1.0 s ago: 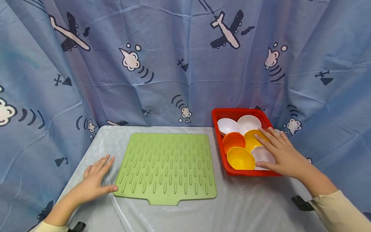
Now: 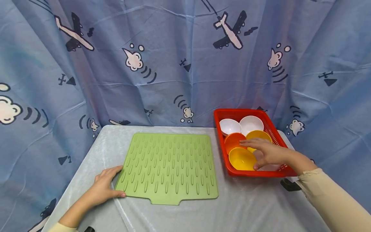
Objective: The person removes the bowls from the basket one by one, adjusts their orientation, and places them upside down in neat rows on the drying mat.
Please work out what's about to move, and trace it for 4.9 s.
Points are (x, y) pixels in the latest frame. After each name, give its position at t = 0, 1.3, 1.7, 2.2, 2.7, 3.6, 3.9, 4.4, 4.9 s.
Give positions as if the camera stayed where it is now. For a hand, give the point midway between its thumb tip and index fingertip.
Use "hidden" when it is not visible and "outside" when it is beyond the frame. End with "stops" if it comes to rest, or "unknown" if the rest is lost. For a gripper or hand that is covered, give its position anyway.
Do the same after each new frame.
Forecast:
small yellow bowl: (242, 160) (241, 158) (246, 155) (243, 149) (229, 149) (194, 165) (192, 167) stops
left hand: (132, 179) (132, 180) (132, 180) (132, 180) (133, 180) (133, 179) (145, 167) (174, 164) (185, 168)
right hand: (251, 156) (247, 158) (250, 154) (249, 149) (234, 148) (201, 163) (199, 166) (201, 168) (202, 168)

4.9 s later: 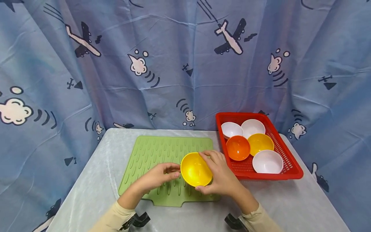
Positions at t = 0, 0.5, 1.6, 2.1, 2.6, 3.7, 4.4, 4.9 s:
small yellow bowl: (196, 169) (192, 170) (186, 168) (185, 168) (186, 166) (155, 149) (147, 141) (145, 142)
left hand: (187, 170) (189, 172) (186, 171) (186, 171) (183, 166) (152, 149) (146, 142) (145, 141)
right hand: (203, 169) (199, 171) (201, 165) (200, 167) (200, 165) (169, 148) (160, 141) (159, 141)

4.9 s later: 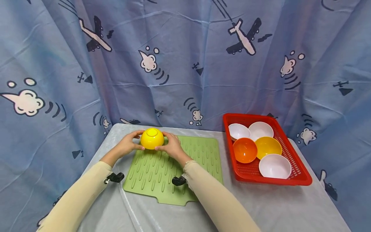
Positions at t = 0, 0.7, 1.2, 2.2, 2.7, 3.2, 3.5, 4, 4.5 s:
left hand: (152, 139) (151, 142) (152, 140) (159, 136) stops
right hand: (165, 139) (163, 141) (164, 142) (167, 144) (195, 137) (242, 137) (252, 143) (253, 148) (252, 152)

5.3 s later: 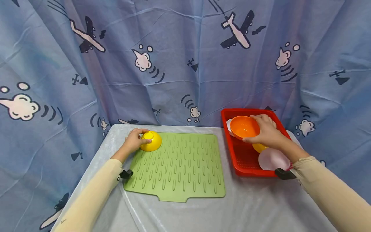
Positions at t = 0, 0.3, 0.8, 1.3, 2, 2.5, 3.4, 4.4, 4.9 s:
orange bowl: (245, 128) (234, 128) (217, 146) (208, 156) (203, 160) (200, 162) (190, 160) (192, 164) (192, 160)
left hand: (157, 135) (157, 135) (156, 135) (156, 133) (187, 156) (195, 166) (191, 163) (191, 166) (188, 159)
right hand: (251, 129) (242, 128) (224, 146) (215, 156) (211, 160) (208, 162) (210, 158) (206, 162) (207, 160)

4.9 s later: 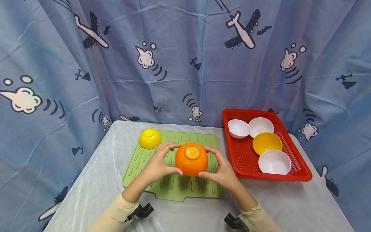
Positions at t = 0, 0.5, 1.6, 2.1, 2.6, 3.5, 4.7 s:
orange bowl: (191, 160) (188, 156) (179, 138) (178, 139) stops
left hand: (188, 159) (186, 155) (179, 137) (179, 140) (179, 142) (185, 136) (187, 136)
right hand: (207, 160) (202, 156) (191, 139) (190, 140) (191, 141) (191, 141) (218, 133)

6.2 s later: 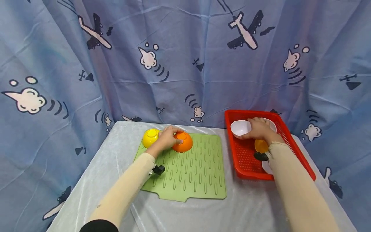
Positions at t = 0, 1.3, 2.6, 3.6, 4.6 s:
small white bowl: (241, 129) (225, 135) (200, 163) (196, 160) (198, 161)
left hand: (189, 136) (190, 137) (196, 160) (193, 159) (196, 165)
right hand: (249, 128) (233, 136) (209, 164) (210, 162) (212, 161)

